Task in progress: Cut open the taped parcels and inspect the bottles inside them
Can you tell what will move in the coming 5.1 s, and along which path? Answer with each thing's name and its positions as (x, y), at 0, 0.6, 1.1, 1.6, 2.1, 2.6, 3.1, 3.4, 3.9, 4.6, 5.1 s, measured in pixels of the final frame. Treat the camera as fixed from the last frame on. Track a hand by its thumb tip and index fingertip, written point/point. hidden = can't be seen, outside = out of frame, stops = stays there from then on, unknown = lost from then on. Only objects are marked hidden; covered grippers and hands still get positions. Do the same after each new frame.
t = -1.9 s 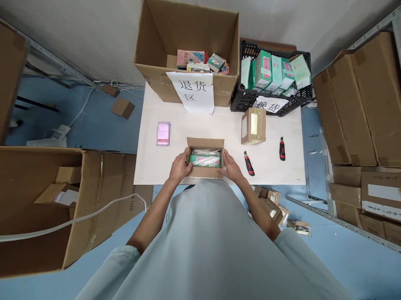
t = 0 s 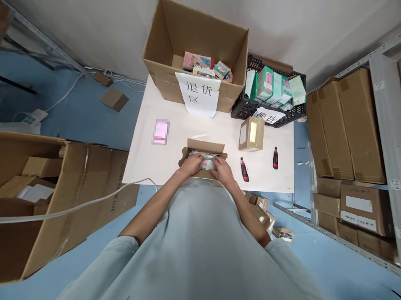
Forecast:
green bottle carton: (206, 163) (208, 162) (210, 159) (207, 140) (217, 152) (241, 164) (251, 166) (255, 170) (248, 173) (245, 170) (243, 170)
left hand: (199, 165)/(204, 161) (202, 163)/(206, 161) (199, 161)/(206, 153) (207, 145)/(199, 133) (217, 155)/(210, 143) (235, 160)/(232, 153) (246, 156)/(235, 146) (248, 178)/(235, 162) (244, 188)/(238, 176) (244, 187)/(237, 173) (243, 186)/(235, 173)
right hand: (212, 168)/(210, 160) (213, 172)/(212, 160) (215, 162)/(221, 151) (205, 163)/(219, 144) (208, 168)/(225, 154) (243, 178)/(240, 169) (261, 176)/(256, 170) (267, 164)/(263, 161) (256, 158)/(251, 157) (258, 151)/(250, 147) (254, 159)/(247, 153)

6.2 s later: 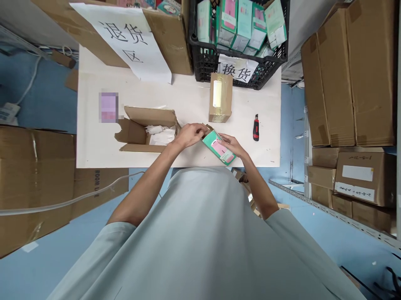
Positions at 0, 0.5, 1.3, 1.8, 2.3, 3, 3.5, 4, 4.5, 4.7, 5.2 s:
green bottle carton: (219, 147) (225, 150) (222, 152) (230, 152) stops
pink bottle: hidden hidden hidden (200, 120) (205, 126) (204, 130) (206, 130) (207, 127) (212, 127) (210, 126) (210, 124)
left hand: (203, 132)/(208, 133) (207, 142)/(214, 135) (207, 142)/(211, 137) (187, 108)/(186, 101) (196, 111)/(194, 106) unknown
right hand: (217, 141)/(214, 135) (220, 143)/(215, 138) (222, 143)/(218, 145) (231, 143)/(228, 140) (231, 137)/(234, 128) (215, 144)/(210, 139) (218, 142)/(211, 136) (208, 147)/(217, 132) (226, 137)/(213, 141) (224, 138)/(212, 141) (211, 145)/(220, 130)

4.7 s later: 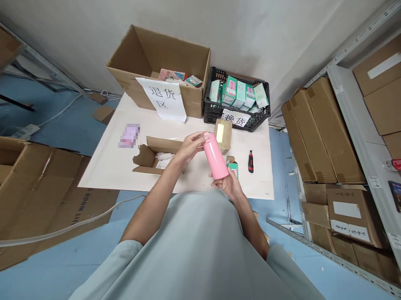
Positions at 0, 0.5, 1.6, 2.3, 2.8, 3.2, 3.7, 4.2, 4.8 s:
green bottle carton: (233, 169) (233, 169) (233, 169) (233, 169) (233, 169) (233, 169) (233, 175) (229, 178) (213, 176)
pink bottle: (215, 156) (214, 154) (217, 152) (220, 154) (219, 158) (211, 155) (208, 155) (207, 156) (202, 152)
left hand: (210, 136)/(209, 134) (212, 134)/(209, 135) (212, 134)/(208, 133) (214, 133)/(212, 133) (217, 140)/(215, 136) (208, 142)/(203, 136) (206, 144)/(202, 141) (203, 145)/(199, 143) (196, 141)/(192, 140)
right hand: (225, 165)/(215, 168) (214, 171)/(222, 160) (217, 170)/(229, 156) (230, 163)/(221, 167) (229, 166)/(218, 171) (235, 162)/(233, 162) (228, 169)/(230, 163) (226, 171)/(223, 168) (211, 171)/(207, 170)

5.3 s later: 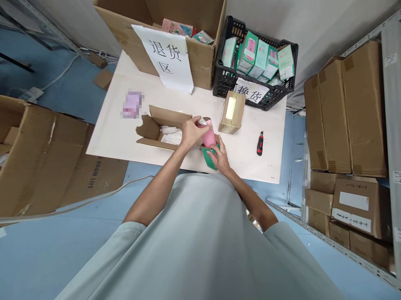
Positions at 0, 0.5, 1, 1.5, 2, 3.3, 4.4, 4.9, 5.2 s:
green bottle carton: (211, 156) (214, 158) (215, 157) (217, 154) (215, 154) (217, 155) (216, 153) (217, 139) (222, 132)
right hand: (208, 151)/(207, 148) (212, 155)/(211, 150) (213, 153)/(219, 139) (218, 151)/(223, 136) (217, 152)/(218, 141) (214, 154)/(221, 139) (213, 162)/(222, 146) (227, 145)/(222, 142) (231, 136)/(220, 138)

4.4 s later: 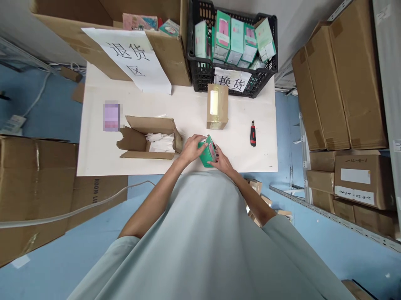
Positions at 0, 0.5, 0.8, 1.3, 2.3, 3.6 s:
green bottle carton: (208, 152) (205, 138) (209, 130) (204, 129) (200, 31) (200, 31)
thin white packing sheet: (162, 115) (162, 115) (162, 115) (162, 115) (162, 115) (166, 129)
left hand: (207, 144)/(207, 139) (185, 105)/(192, 117) (191, 106)/(195, 106) (200, 107)/(194, 101) (172, 74)/(172, 66) (150, 133)/(151, 123)
right hand: (206, 162)/(213, 143) (213, 144)/(209, 141) (215, 135)/(205, 138) (216, 142)/(211, 138) (206, 68)/(207, 69) (170, 134)/(177, 136)

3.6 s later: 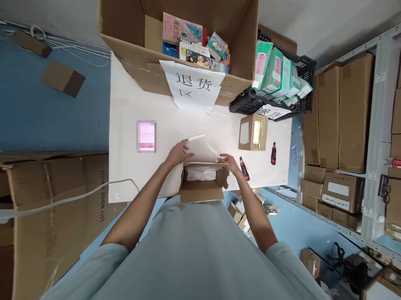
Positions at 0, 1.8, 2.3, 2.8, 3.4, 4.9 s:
open brown cardboard shipping box: (203, 180) (203, 174) (233, 183) (273, 206) (297, 242) hidden
thin white packing sheet: (203, 148) (218, 160) (218, 160) (218, 160) (218, 160) hidden
left hand: (194, 154)/(189, 141) (181, 169)/(185, 165) (215, 167)/(215, 163) (270, 192)/(264, 185) (300, 229)/(294, 225) (235, 171)/(230, 166)

